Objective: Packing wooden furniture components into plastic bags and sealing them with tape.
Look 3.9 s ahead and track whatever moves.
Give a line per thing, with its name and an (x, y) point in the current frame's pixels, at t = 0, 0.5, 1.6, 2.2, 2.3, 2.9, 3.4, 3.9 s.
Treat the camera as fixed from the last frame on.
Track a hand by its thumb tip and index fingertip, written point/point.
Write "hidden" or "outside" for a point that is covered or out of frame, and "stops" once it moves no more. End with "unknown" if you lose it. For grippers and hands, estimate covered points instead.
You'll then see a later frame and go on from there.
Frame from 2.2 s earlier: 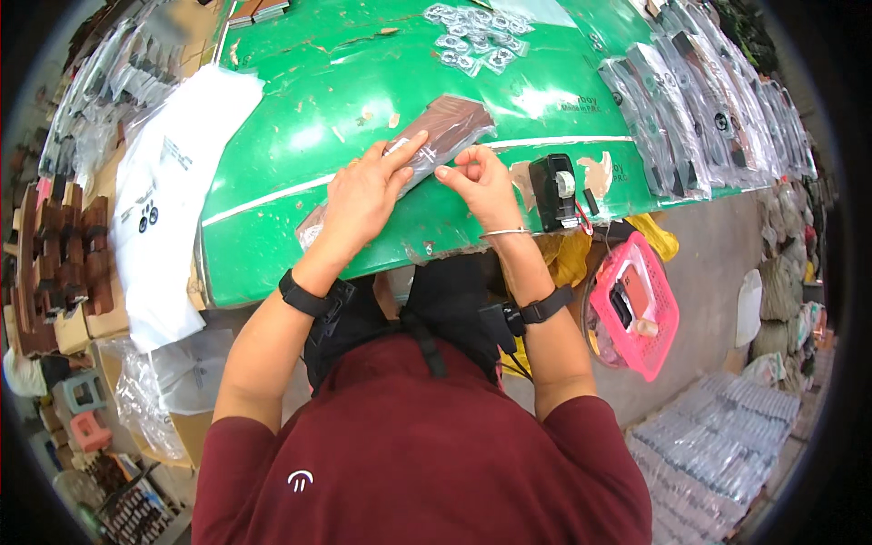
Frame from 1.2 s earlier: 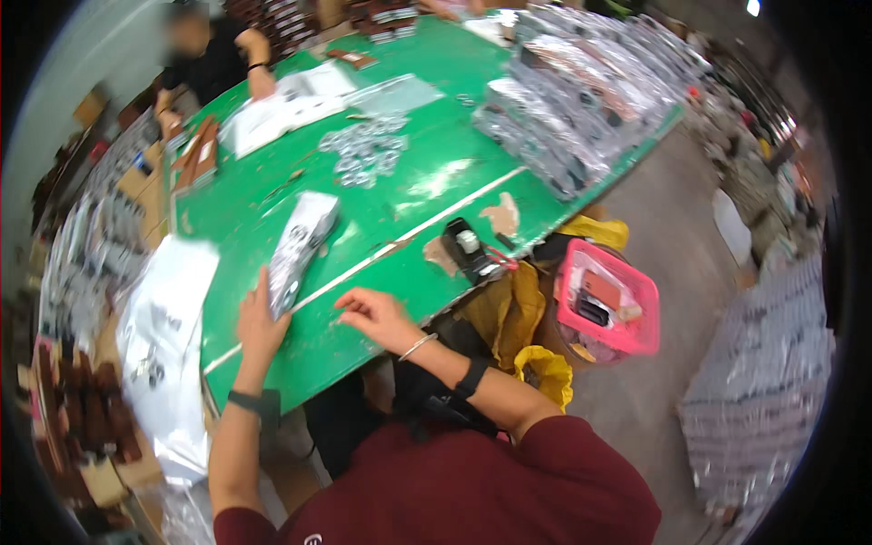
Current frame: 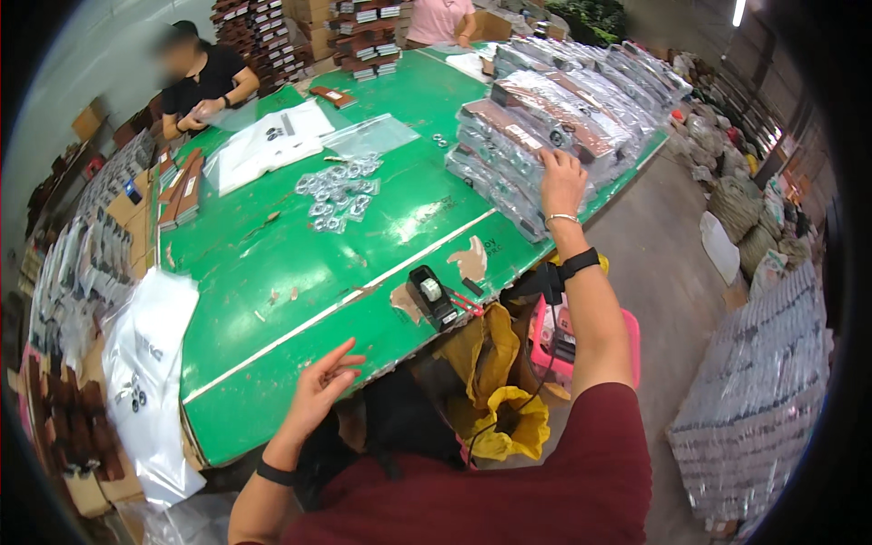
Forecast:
small translucent plastic bag: hidden (198, 525) (218, 518) (242, 536) (248, 543) outside (194, 539) (231, 512)
left hand: (352, 376)/(351, 340) (274, 378)/(264, 352) (242, 532)/(252, 538) outside/(266, 543) outside outside outside (228, 492)/(216, 473)
right hand: (549, 170)/(541, 153) (435, 260)/(425, 253) (272, 441)/(261, 442) (279, 477)/(267, 469) (263, 488)/(253, 474) (205, 519)/(206, 518) (180, 504)/(181, 495) (258, 464)/(261, 463)

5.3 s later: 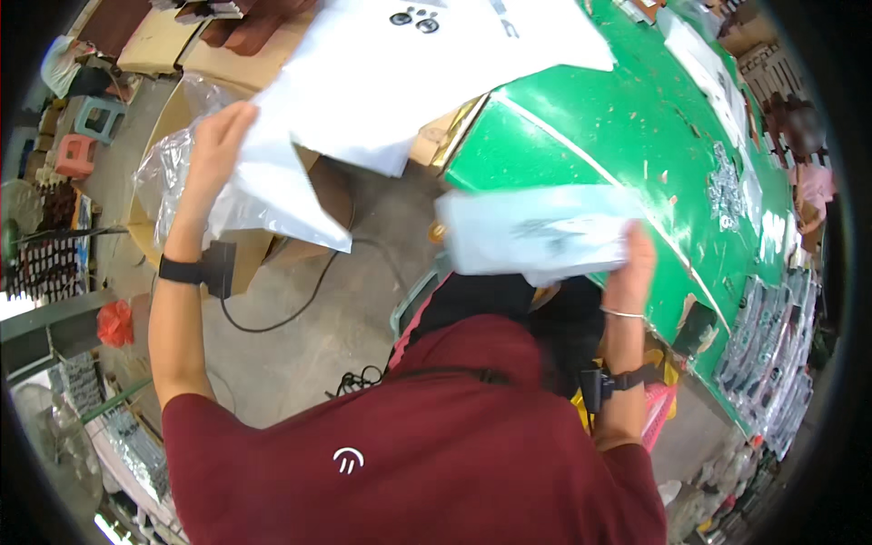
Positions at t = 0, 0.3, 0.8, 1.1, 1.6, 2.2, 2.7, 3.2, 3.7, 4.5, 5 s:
small translucent plastic bag: (538, 234) (568, 247) (538, 212) (608, 219) (660, 211) (712, 261) (664, 192) (654, 192) (646, 189) (637, 194) (637, 194)
small translucent plastic bag: hidden (504, 218) (392, 185) (192, 153) (216, 172) stops
left hand: (252, 112)/(255, 118) (524, 261)/(524, 198) (316, 165)/(324, 146) (139, 170)/(135, 164) (323, 115)/(321, 66) (638, 236)/(639, 213) (573, 177)/(583, 112) (557, 285)/(597, 249) (564, 188)/(576, 148) outside/(139, 11) outside
right hand: (629, 221)/(613, 216) (543, 221)/(551, 210) (627, 178)/(616, 177) (679, 194)/(671, 191) (687, 194)/(681, 174) (710, 198)/(700, 180) (646, 161)/(637, 150) (645, 151)/(646, 144) (599, 222)/(608, 185) (628, 240)/(636, 211) (617, 246)/(624, 220)

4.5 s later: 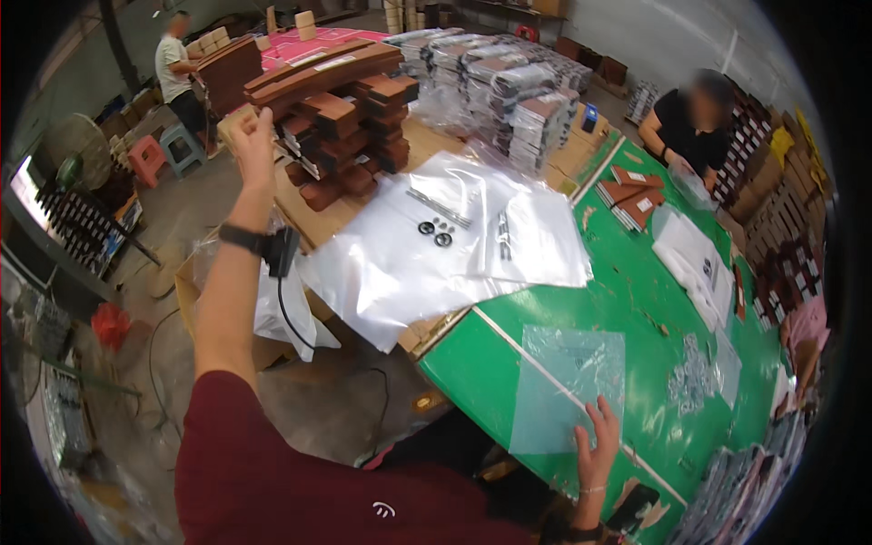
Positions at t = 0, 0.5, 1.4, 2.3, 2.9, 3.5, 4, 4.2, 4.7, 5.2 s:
small translucent plastic bag: (568, 388) (568, 388) (568, 388) (569, 384) (595, 356) (602, 395) (556, 408) (554, 427) stops
brown wooden piece with white label: (324, 74) (328, 74) (584, 380) (628, 385) (592, 379) (659, 397) (557, 383) (565, 388) (575, 400) (573, 401)
brown wooden piece: (330, 86) (334, 85) (591, 401) (571, 407) stops
left hand: (267, 111)/(255, 116) (267, 82)/(260, 86) (504, 404)/(528, 366) (592, 387)/(590, 382) (542, 299)/(545, 280) (575, 375)/(581, 366) (509, 410)/(517, 408) (484, 374)/(492, 363) (381, 280)/(376, 270) (384, 279)/(381, 274)
right hand: (576, 433)/(588, 409) (563, 437)/(573, 416) (567, 423)/(608, 383) (592, 435)/(640, 393) (564, 423)/(608, 387) (619, 430)/(662, 407) (543, 412)/(581, 370) (554, 416)/(583, 376) (563, 412)/(592, 372) (553, 407)/(571, 377)

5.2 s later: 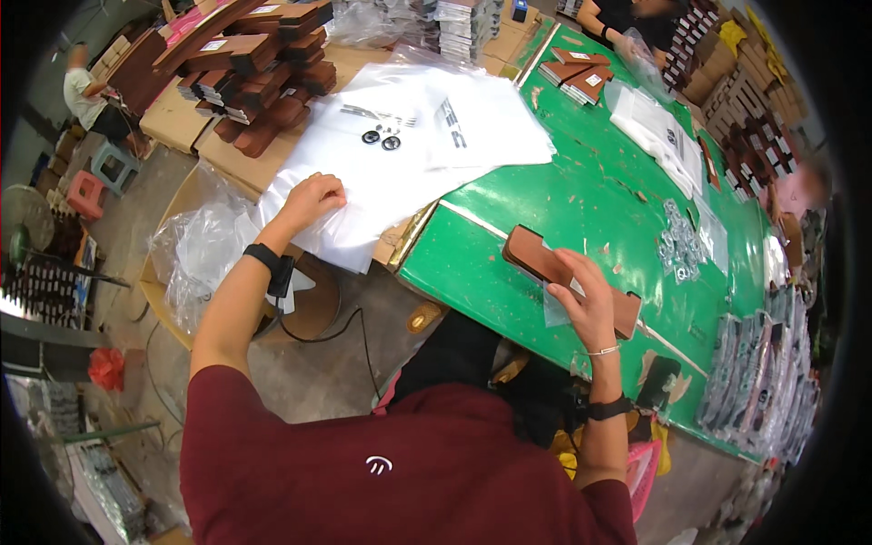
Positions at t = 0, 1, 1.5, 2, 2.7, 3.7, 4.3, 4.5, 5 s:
small translucent plastic bag: (555, 308) (555, 308) (555, 308) (568, 285) (529, 373) hidden hidden hidden hidden
brown wooden piece with white label: (570, 279) (579, 285) (579, 285) (560, 299) (538, 367) (542, 249) (545, 253) (529, 268) (529, 247)
brown wooden piece: (564, 289) (564, 289) (564, 289) (574, 283) (559, 365) (558, 260) (564, 260) (547, 275) (549, 249)
large clear printed plastic bag: (368, 150) (457, 183) (466, 205) (444, 190) (502, 216) (579, 239) (578, 255) (564, 259) (564, 259)
left hand: (341, 205)/(337, 200) (461, 261)/(445, 241) (424, 232)/(426, 216) (410, 189)/(406, 191) (520, 275)/(528, 264) (505, 369)/(539, 339) (546, 274)/(545, 215) (525, 202)/(517, 157) (539, 216)/(535, 194)
right hand: (551, 290)/(561, 254) (468, 262)/(460, 266) (502, 264)/(520, 255) (572, 318)/(595, 294) (544, 386)/(539, 366) (524, 284)/(540, 256) (537, 292)/(547, 263) (522, 304)/(537, 273) (558, 301)/(579, 263)

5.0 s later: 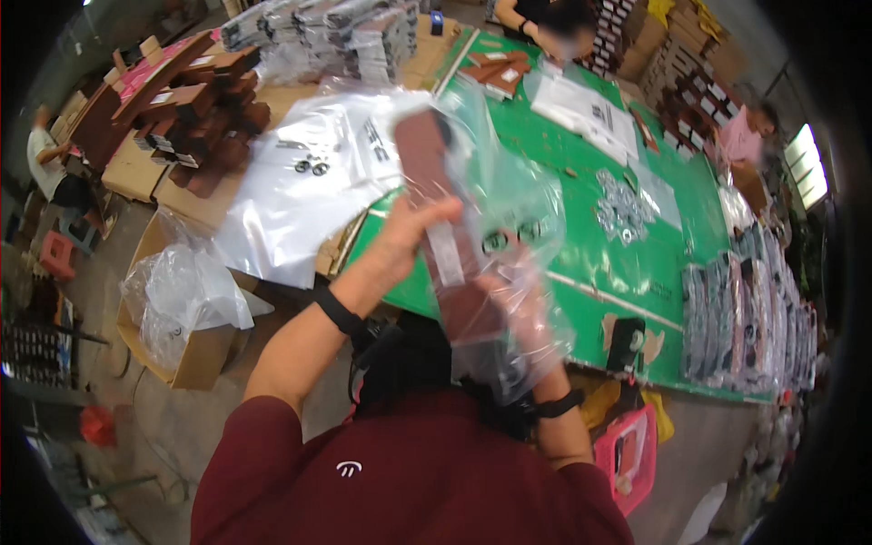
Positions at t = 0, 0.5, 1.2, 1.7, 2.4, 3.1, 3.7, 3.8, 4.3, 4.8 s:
brown wooden piece with white label: (447, 234) (377, 222) (392, 243) (450, 214) (450, 236) stops
brown wooden piece: (459, 229) (390, 214) (400, 223) (449, 203) (452, 225) stops
large clear printed plastic bag: (484, 238) (440, 246) (437, 206) (466, 198) (480, 263) (473, 280) stops
small packet of metal rings: hidden hidden hidden hidden (603, 219) (602, 223) (617, 313) (616, 313) (550, 306) (477, 296)
left hand: (448, 202)/(446, 186) (358, 175)/(367, 166) (338, 204)/(359, 190) (374, 215)/(388, 220) (486, 297)/(501, 276) (478, 355)/(498, 332) (556, 299)/(565, 298) (560, 297)/(564, 296) (580, 305)/(586, 301) (562, 319)/(579, 308)
right hand: (489, 279)/(505, 242) (518, 399)/(504, 373) (524, 254)/(519, 242) (554, 220)/(553, 209) (529, 299)/(524, 282) (589, 233)/(606, 230) (609, 314)/(607, 312) (605, 312)/(603, 310) (549, 309)/(543, 312) (543, 310)/(529, 282)

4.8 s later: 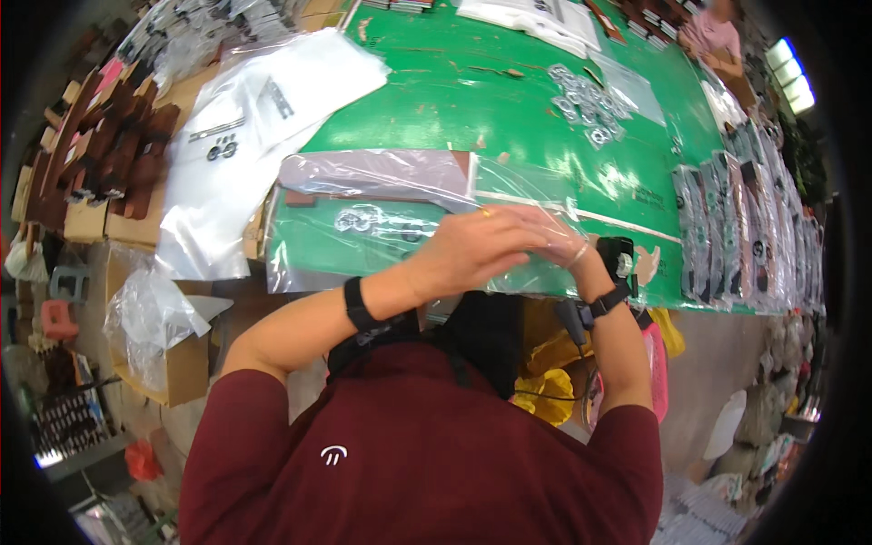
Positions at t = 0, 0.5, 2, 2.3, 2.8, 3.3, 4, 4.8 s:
left hand: (525, 258)/(544, 242) (370, 197)/(407, 133) (454, 228)/(486, 182) (473, 219)/(497, 175) (483, 222)/(484, 209) (487, 226)/(497, 207) (486, 183)/(495, 176) (465, 141)/(483, 133)
right hand: (510, 241)/(490, 210) (529, 208)/(509, 195) (540, 215)/(525, 197) (559, 202)/(532, 193) (544, 232)/(556, 218) (549, 206)/(563, 187) (536, 204)/(548, 202) (472, 184)/(476, 185)

